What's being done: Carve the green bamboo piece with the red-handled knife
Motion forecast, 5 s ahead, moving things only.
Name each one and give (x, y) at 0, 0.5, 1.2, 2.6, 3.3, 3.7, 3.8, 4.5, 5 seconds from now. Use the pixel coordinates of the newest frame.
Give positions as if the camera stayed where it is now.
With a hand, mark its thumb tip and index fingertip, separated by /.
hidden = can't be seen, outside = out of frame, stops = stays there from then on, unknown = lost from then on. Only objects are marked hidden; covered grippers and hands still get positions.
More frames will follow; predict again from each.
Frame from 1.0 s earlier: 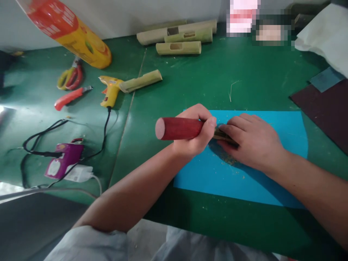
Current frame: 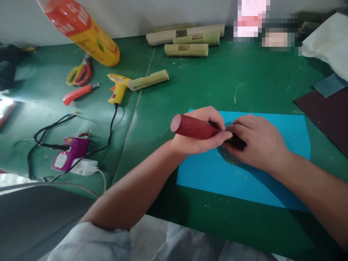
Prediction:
red-handled carving knife: (200, 129) (196, 120) (198, 126) (193, 134) (192, 145) (195, 142) (197, 135) (205, 115) (200, 122)
dark green bamboo piece: (232, 138) (225, 138) (225, 138) (221, 139) (221, 139) (222, 139) (223, 140) (217, 140) (217, 142)
left hand: (237, 141)/(222, 131) (231, 142)/(215, 126) (228, 145)/(218, 137) (219, 136)/(216, 140) (219, 145)/(215, 143) (222, 143)/(218, 143) (225, 141)/(219, 142) (224, 111)/(212, 122) (223, 122)/(213, 132)

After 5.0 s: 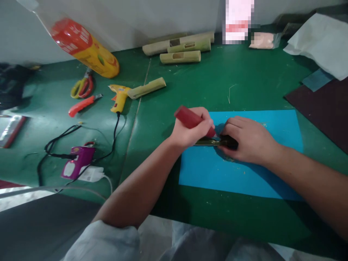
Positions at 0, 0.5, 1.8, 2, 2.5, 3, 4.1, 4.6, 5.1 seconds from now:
red-handled carving knife: (197, 123) (199, 129) (192, 122) (178, 128) (194, 116) (204, 120) stops
dark green bamboo piece: (215, 141) (222, 138) (219, 137) (217, 137) (224, 131) (223, 134) (219, 134) (224, 137) (223, 138)
small pale bamboo chip: hidden hidden hidden hidden (221, 129) (219, 132) hidden (234, 121) (237, 115)
left hand: (217, 122)/(209, 131) (219, 128)/(215, 134) (213, 115)/(201, 133) (202, 109)/(196, 127) (215, 112)/(210, 102) (222, 117)/(218, 111) (226, 115)/(220, 111) (224, 116)/(218, 111) (223, 119)/(219, 113)
right hand: (219, 144)/(223, 140) (226, 140)/(229, 136) (221, 138)/(223, 134) (220, 142)/(224, 135) (226, 136)/(222, 129) (217, 136)/(218, 132) (222, 130)/(220, 129) (235, 115)/(234, 126) (228, 129)/(231, 123)

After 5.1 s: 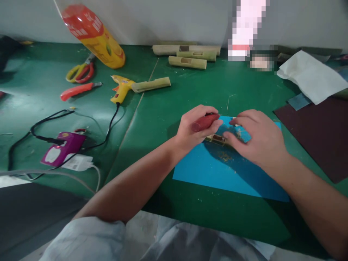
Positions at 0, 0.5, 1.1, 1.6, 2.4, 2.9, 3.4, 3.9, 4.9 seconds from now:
red-handled carving knife: (207, 122) (208, 120) (211, 129) (212, 128) (212, 129) (211, 125) (200, 109) (185, 87) (198, 103)
left hand: (222, 122)/(219, 116) (221, 119)/(218, 117) (228, 135)/(225, 123) (230, 134)/(227, 124) (231, 134)/(225, 127) (227, 125)/(222, 123) (218, 104)/(215, 109) (187, 69)/(198, 89) (201, 86)/(209, 97)
right hand: (225, 132)/(228, 127) (214, 142)/(218, 138) (216, 143)/(218, 145) (218, 141)/(217, 145) (217, 145)/(216, 144) (215, 144)/(216, 146) (217, 140)/(217, 141) (218, 139)/(216, 140) (215, 143)/(216, 138)

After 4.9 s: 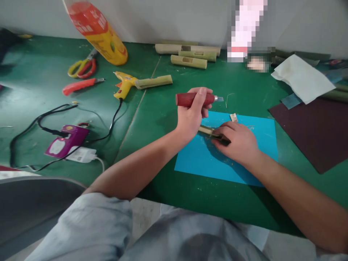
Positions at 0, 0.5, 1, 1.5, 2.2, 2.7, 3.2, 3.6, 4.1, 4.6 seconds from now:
red-handled carving knife: (199, 99) (195, 87) (197, 108) (206, 113) (204, 129) (208, 139) (205, 122) (201, 111) (202, 113) (207, 127)
dark green bamboo piece: (214, 133) (223, 125) stops
left hand: (202, 83)/(209, 94) (211, 82)/(205, 84) (212, 107)/(211, 101) (219, 117)/(214, 108) (213, 135)/(218, 128) (219, 141)/(216, 137) (223, 130)/(217, 130) (215, 114)/(211, 117) (217, 118)/(214, 117) (220, 131)/(218, 129)
right hand: (214, 137)/(214, 134) (225, 129)/(223, 123) (223, 129)/(221, 122) (222, 129)/(221, 131) (222, 129)/(223, 131) (222, 128)/(224, 132) (221, 129)/(222, 132) (220, 129)/(224, 132) (221, 128)/(224, 130) (221, 128)/(227, 130)

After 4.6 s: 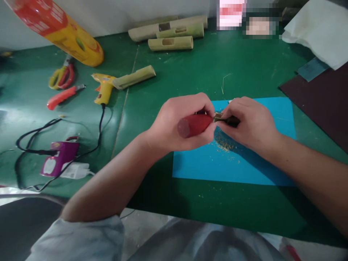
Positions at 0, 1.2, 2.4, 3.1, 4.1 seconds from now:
red-handled carving knife: (197, 124) (196, 119) (193, 97) (192, 100) (188, 101)
left hand: (215, 128)/(212, 125) (217, 125)/(209, 121) (202, 103)/(196, 103) (215, 107)/(205, 102) (206, 100)/(195, 104)

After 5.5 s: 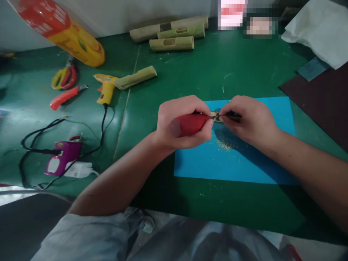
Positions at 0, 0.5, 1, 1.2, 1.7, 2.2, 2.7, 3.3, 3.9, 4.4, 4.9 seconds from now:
red-handled carving knife: (194, 123) (197, 124) (199, 117) (198, 114) (202, 140) (187, 113) (189, 106) (190, 111) (190, 107) (202, 100) (210, 102)
dark green bamboo piece: (220, 117) (221, 118) (222, 120) (220, 121) (219, 121) (215, 120) (214, 121) (216, 121) stops
left hand: (216, 123)/(210, 121) (220, 122)/(214, 124) (221, 115)/(208, 122) (216, 113)/(207, 120) (219, 133)/(216, 135) (205, 110)/(199, 115) (203, 108)/(198, 108) (217, 121)/(207, 118) (200, 101)/(197, 107) (215, 110)/(215, 84) (207, 126)/(220, 105)
right hand: (222, 115)/(221, 120) (221, 119)/(221, 122) (219, 122)/(221, 124) (219, 123)/(219, 124) (221, 116)/(216, 121) (221, 116)/(216, 120) (223, 115)/(214, 118) (225, 118)/(215, 119) (224, 118)/(214, 120) (218, 124)/(219, 122) (222, 123)/(222, 124)

